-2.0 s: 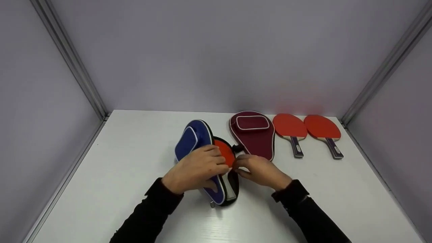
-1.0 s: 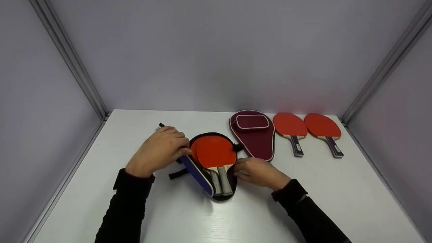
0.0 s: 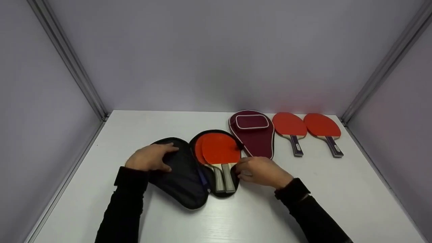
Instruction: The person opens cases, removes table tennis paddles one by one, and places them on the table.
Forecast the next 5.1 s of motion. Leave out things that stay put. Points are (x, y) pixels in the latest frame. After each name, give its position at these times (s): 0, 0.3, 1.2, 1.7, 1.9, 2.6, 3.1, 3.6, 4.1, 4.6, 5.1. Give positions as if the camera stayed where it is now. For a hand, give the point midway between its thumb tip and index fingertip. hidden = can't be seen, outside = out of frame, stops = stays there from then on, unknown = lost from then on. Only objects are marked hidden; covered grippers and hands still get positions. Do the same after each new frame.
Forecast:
blue zippered paddle case: (192, 170) (190, 170) (191, 190) (183, 164) (185, 165) (184, 164) (191, 192) (191, 172) stops
red paddle with gray handle: (221, 155) (221, 155) (221, 155) (221, 155) (220, 155) (219, 152) (215, 144) (211, 136) (208, 133) (181, 118) (154, 108)
left hand: (176, 159) (175, 158) (209, 167) (228, 187) (230, 188) (224, 182) (217, 161) (200, 139) (194, 131) (170, 122) (137, 114)

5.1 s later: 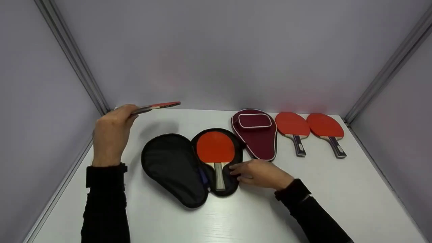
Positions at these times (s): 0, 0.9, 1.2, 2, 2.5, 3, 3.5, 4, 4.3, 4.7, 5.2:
blue zippered paddle case: (192, 168) (193, 168) (193, 168) (193, 168) (193, 168) (193, 167) (193, 168) (193, 168) (193, 171) (193, 190) (185, 162)
red paddle with gray handle: (158, 106) (120, 121) (122, 122) (124, 119) (128, 119) stops
left hand: (140, 112) (104, 121) (106, 122) (112, 124) (116, 135) (117, 131) (140, 115) (182, 122) (207, 142) (217, 167) (220, 183)

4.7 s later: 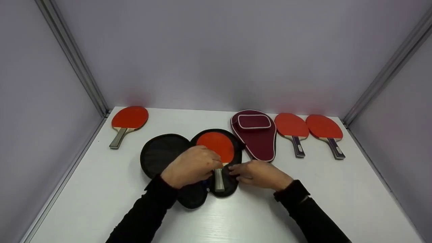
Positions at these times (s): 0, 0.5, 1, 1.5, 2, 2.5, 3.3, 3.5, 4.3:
blue zippered paddle case: (192, 191) (185, 163) (186, 163) (182, 160) (192, 190) (192, 190) (193, 169) stops
red paddle with gray handle: (217, 151) (217, 151) (215, 153) (214, 149) (213, 146) (212, 144) (211, 135) (210, 135) (191, 127)
left hand: (216, 167) (219, 184) (220, 188) (220, 178) (218, 168) (215, 166) (202, 140) (199, 136) (175, 121)

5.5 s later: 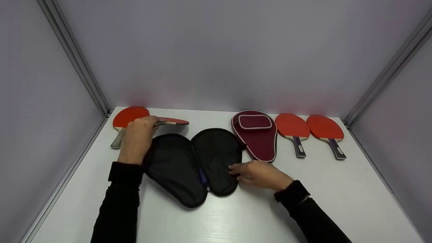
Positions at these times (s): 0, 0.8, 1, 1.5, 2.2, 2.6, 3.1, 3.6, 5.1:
blue zippered paddle case: (194, 168) (194, 168) (194, 168) (194, 168) (193, 167) (194, 167) (200, 165) (206, 160) (207, 165)
left hand: (160, 123) (151, 125) (153, 127) (153, 136) (152, 136) (159, 129) (175, 126) (198, 133) (199, 152)
right hand: (234, 175) (234, 175) (234, 175) (234, 175) (234, 175) (234, 175) (234, 175) (234, 174) (243, 165)

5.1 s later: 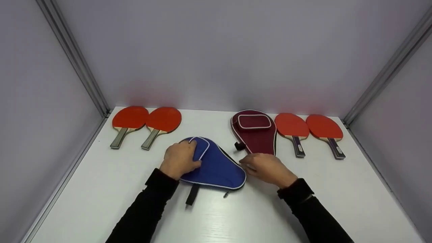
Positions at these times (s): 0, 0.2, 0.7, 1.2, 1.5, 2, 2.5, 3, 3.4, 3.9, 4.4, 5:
blue zippered paddle case: (207, 165) (206, 165) (203, 160) (201, 154) (202, 154) (202, 151) (212, 143) (211, 142) (210, 143) (207, 146) (200, 149) (201, 152)
left hand: (198, 152) (201, 155) (222, 174) (221, 162) (222, 162) (223, 158) (225, 154) (183, 131) (153, 147) (179, 136) (225, 173) (222, 183)
right hand: (242, 165) (245, 163) (250, 166) (245, 171) (239, 170) (240, 159) (255, 146) (251, 148) (251, 149) (247, 155) (240, 171) (242, 176)

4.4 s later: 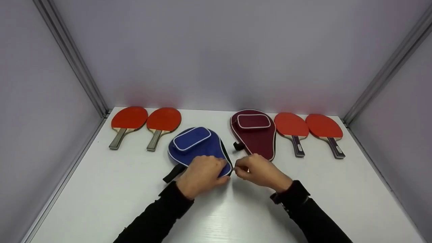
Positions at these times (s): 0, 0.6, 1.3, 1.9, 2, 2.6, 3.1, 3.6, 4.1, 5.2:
blue zippered paddle case: (198, 149) (200, 152) (217, 148) (222, 146) (223, 146) (214, 148) (209, 146) (205, 148) (210, 144) (220, 152)
left hand: (224, 173) (220, 183) (213, 180) (215, 163) (213, 162) (193, 161) (200, 147) (217, 155) (207, 146) (218, 157)
right hand: (239, 171) (241, 176) (242, 156) (230, 162) (229, 162) (243, 152) (236, 154) (229, 162) (240, 154) (245, 151)

